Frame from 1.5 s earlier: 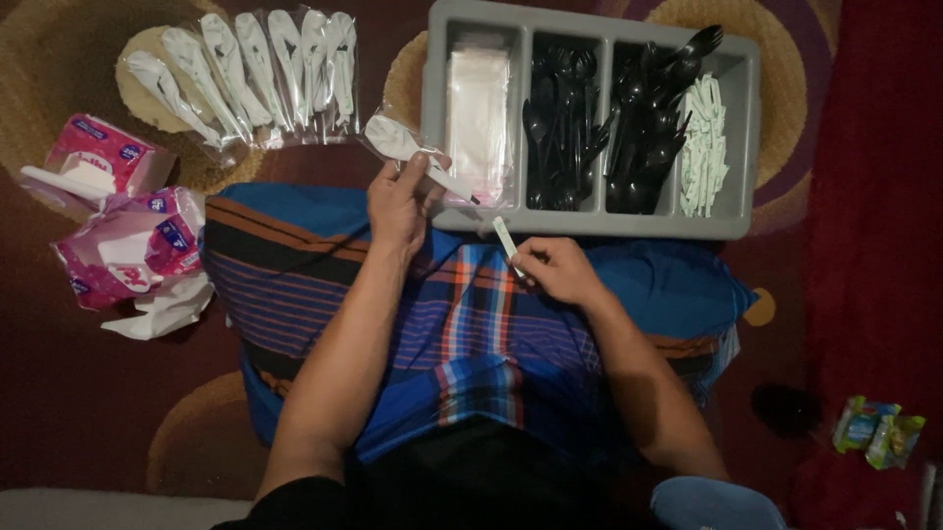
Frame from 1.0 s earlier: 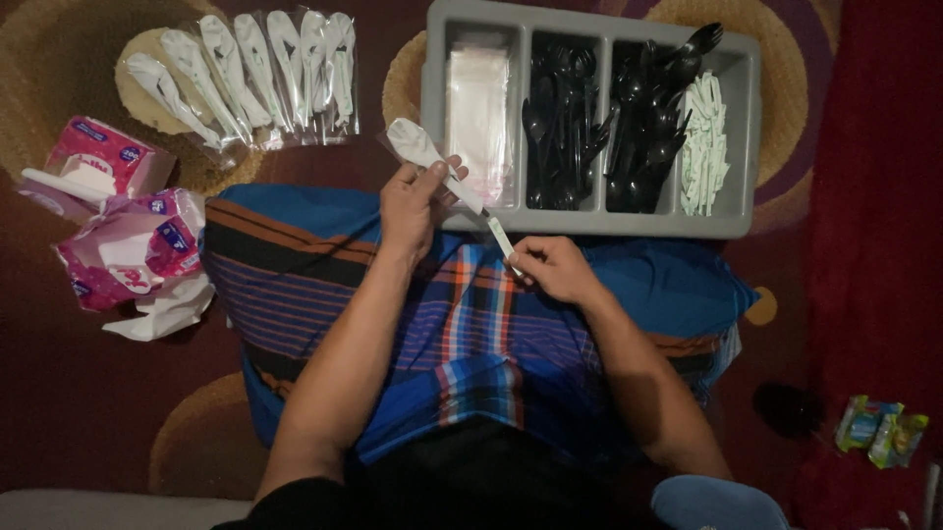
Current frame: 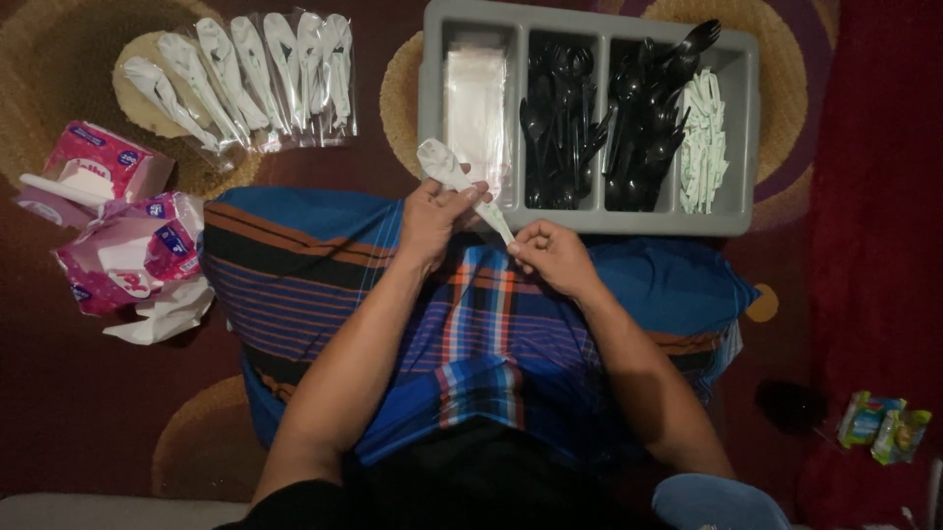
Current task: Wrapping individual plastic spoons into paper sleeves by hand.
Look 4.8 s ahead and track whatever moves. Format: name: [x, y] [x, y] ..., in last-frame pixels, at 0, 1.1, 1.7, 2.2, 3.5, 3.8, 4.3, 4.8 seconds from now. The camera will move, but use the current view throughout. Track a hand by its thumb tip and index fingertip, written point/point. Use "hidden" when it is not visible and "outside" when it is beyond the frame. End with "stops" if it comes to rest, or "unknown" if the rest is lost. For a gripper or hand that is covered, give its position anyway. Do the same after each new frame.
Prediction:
paper-wrapped toothpick: [500, 227] [499, 220] [498, 218] [495, 214] stops
left hand: [476, 190]/[464, 177] [486, 199]/[470, 174] [487, 202]/[474, 173] [498, 211]/[484, 177] [498, 205]/[491, 186] [506, 208]/[488, 194] [482, 199]/[466, 198] [497, 211]/[479, 204]
right hand: [511, 247]/[514, 242] [520, 239]/[549, 221] [523, 238]/[548, 222] [521, 236]/[550, 223] stops

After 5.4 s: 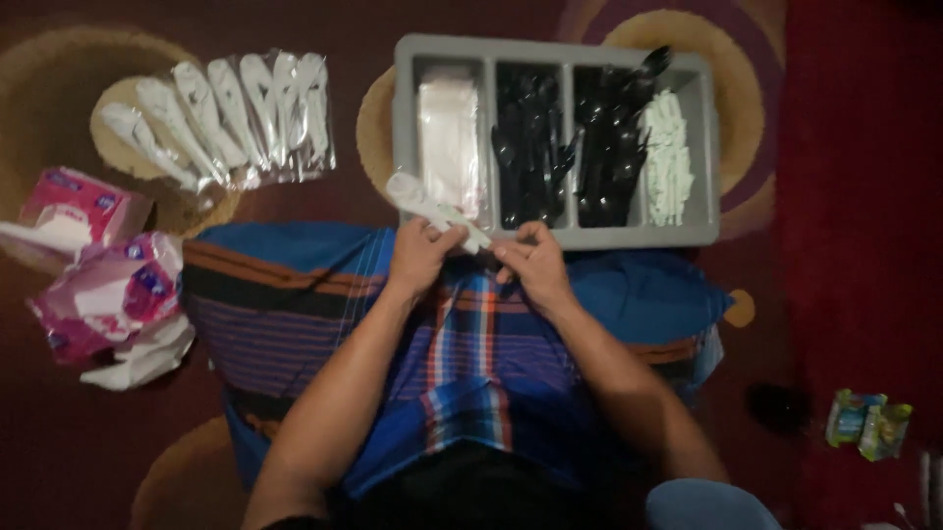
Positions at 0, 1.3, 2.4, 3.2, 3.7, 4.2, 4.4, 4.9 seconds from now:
napkin-wrapped cutlery in clear sleeve: [438, 213] [423, 210] [160, 155] [141, 160] stops
paper-wrapped toothpick: [466, 227] [439, 222] hidden hidden hidden hidden hidden hidden
left hand: [474, 228]/[451, 237] [435, 219]/[421, 219] [140, 156]/[118, 148] [103, 174]/[112, 167] [293, 221]/[293, 208] [629, 398]/[662, 379] [616, 402]/[653, 356] [410, 336]/[394, 319]
right hand: [498, 250]/[521, 234] [490, 295]/[498, 286] [468, 283]/[469, 291] [457, 282]/[464, 290] [456, 295]/[461, 294] [465, 288]/[465, 284] [473, 287]/[476, 286] [473, 298]/[476, 288]

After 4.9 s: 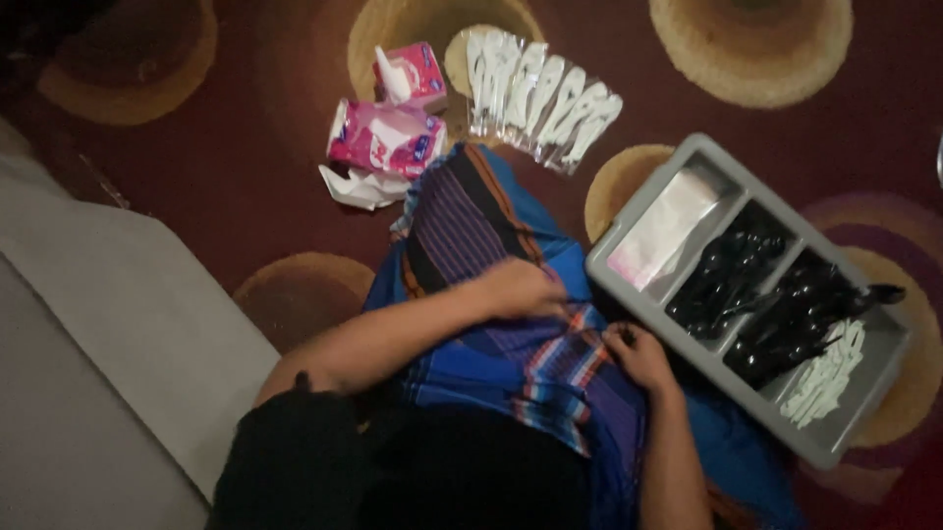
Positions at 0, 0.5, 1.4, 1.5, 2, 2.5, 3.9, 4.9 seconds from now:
white tissue sheet: [392, 75] [392, 75] [392, 75] [392, 75] [392, 75] [392, 75] [389, 65] [382, 55]
left hand: [559, 313]/[553, 294] [453, 196]/[472, 169] [568, 276]/[566, 258] [564, 285]/[564, 265] [561, 288]/[561, 268] [557, 283]/[554, 266] [381, 56]/[371, 40] [357, 35]/[358, 40]
right hand: [605, 337]/[608, 334] [612, 329]/[617, 328] [697, 329]/[706, 327] [702, 327]/[711, 323] [717, 315]/[721, 315] [691, 307]/[713, 302] [665, 282]/[680, 287] [678, 289]/[688, 293]

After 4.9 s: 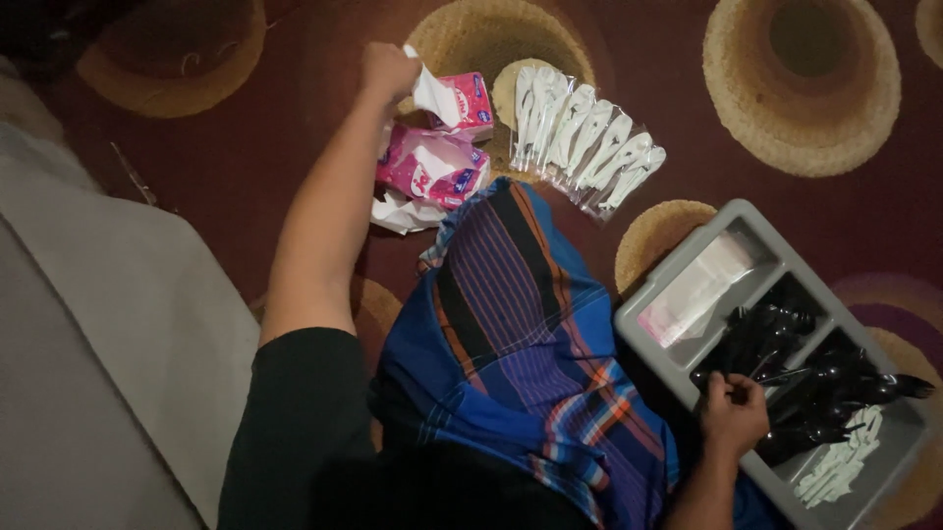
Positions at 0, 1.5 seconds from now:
white tissue sheet: [429, 87] [733, 417]
left hand: [407, 67]/[407, 71] [744, 413]/[770, 409]
right hand: [719, 376]/[730, 381] [737, 461]/[742, 421]

